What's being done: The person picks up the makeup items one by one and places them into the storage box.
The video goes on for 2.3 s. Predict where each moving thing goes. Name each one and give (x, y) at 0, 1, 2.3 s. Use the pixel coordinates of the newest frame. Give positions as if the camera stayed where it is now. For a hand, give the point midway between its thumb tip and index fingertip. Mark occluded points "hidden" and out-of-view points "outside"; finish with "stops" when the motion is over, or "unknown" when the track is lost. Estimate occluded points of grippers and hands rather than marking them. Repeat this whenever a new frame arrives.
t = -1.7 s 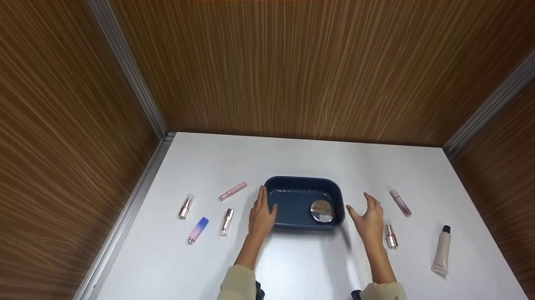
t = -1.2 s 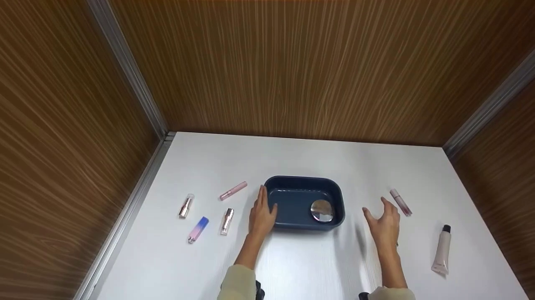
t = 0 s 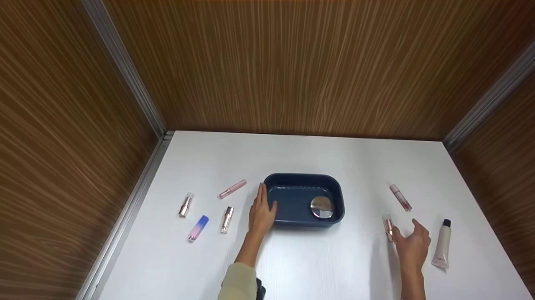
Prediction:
right hand: (408, 222) (400, 228) (396, 228)

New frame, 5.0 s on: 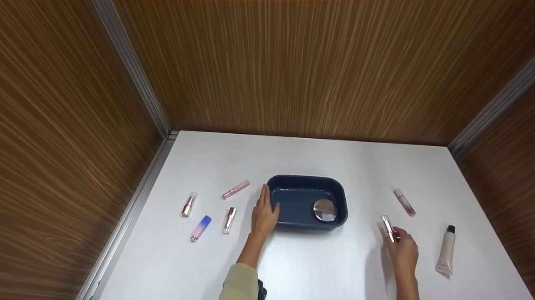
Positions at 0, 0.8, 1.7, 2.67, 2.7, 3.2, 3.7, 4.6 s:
rose gold lipstick with clear cap: (389, 228) (387, 224) (385, 219) (375, 215) (375, 215) (371, 211) (362, 208) (349, 204)
right hand: (395, 229) (395, 225) (391, 219) (382, 215) (382, 215) (378, 212) (370, 209) (356, 204)

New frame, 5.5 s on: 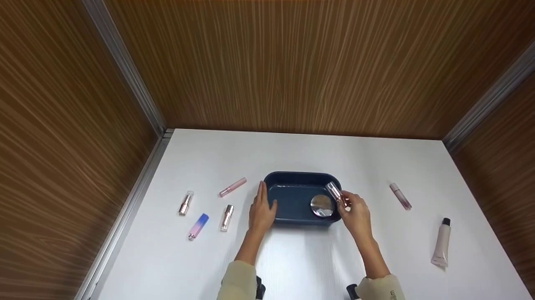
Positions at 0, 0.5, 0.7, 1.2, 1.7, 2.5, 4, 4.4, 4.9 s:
rose gold lipstick with clear cap: (338, 196) (327, 194) (323, 194) (318, 193) (310, 193) (303, 197) (301, 206) stops
right hand: (344, 196) (335, 195) (331, 194) (325, 194) (316, 194) (310, 197) (310, 198) (311, 198) (316, 195)

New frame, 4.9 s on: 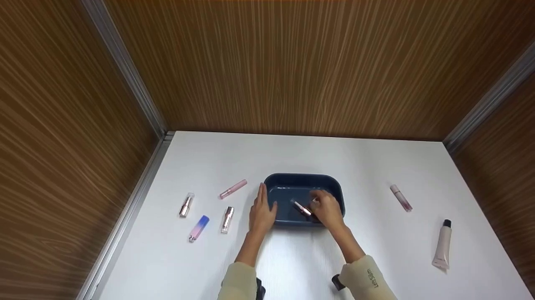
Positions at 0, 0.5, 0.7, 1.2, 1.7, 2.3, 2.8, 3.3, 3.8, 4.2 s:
right hand: (316, 197) (322, 193) (323, 193) (329, 192) (339, 189) (350, 188) (361, 189) (370, 190) (378, 193) (384, 196)

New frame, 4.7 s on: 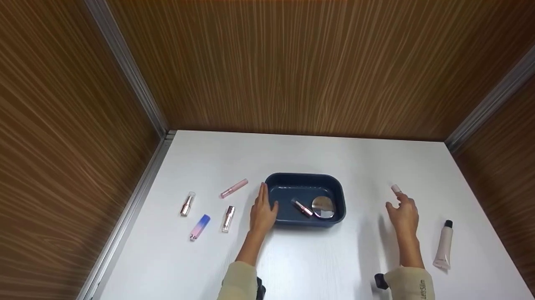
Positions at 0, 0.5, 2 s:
right hand: (397, 196) (408, 195) (413, 199)

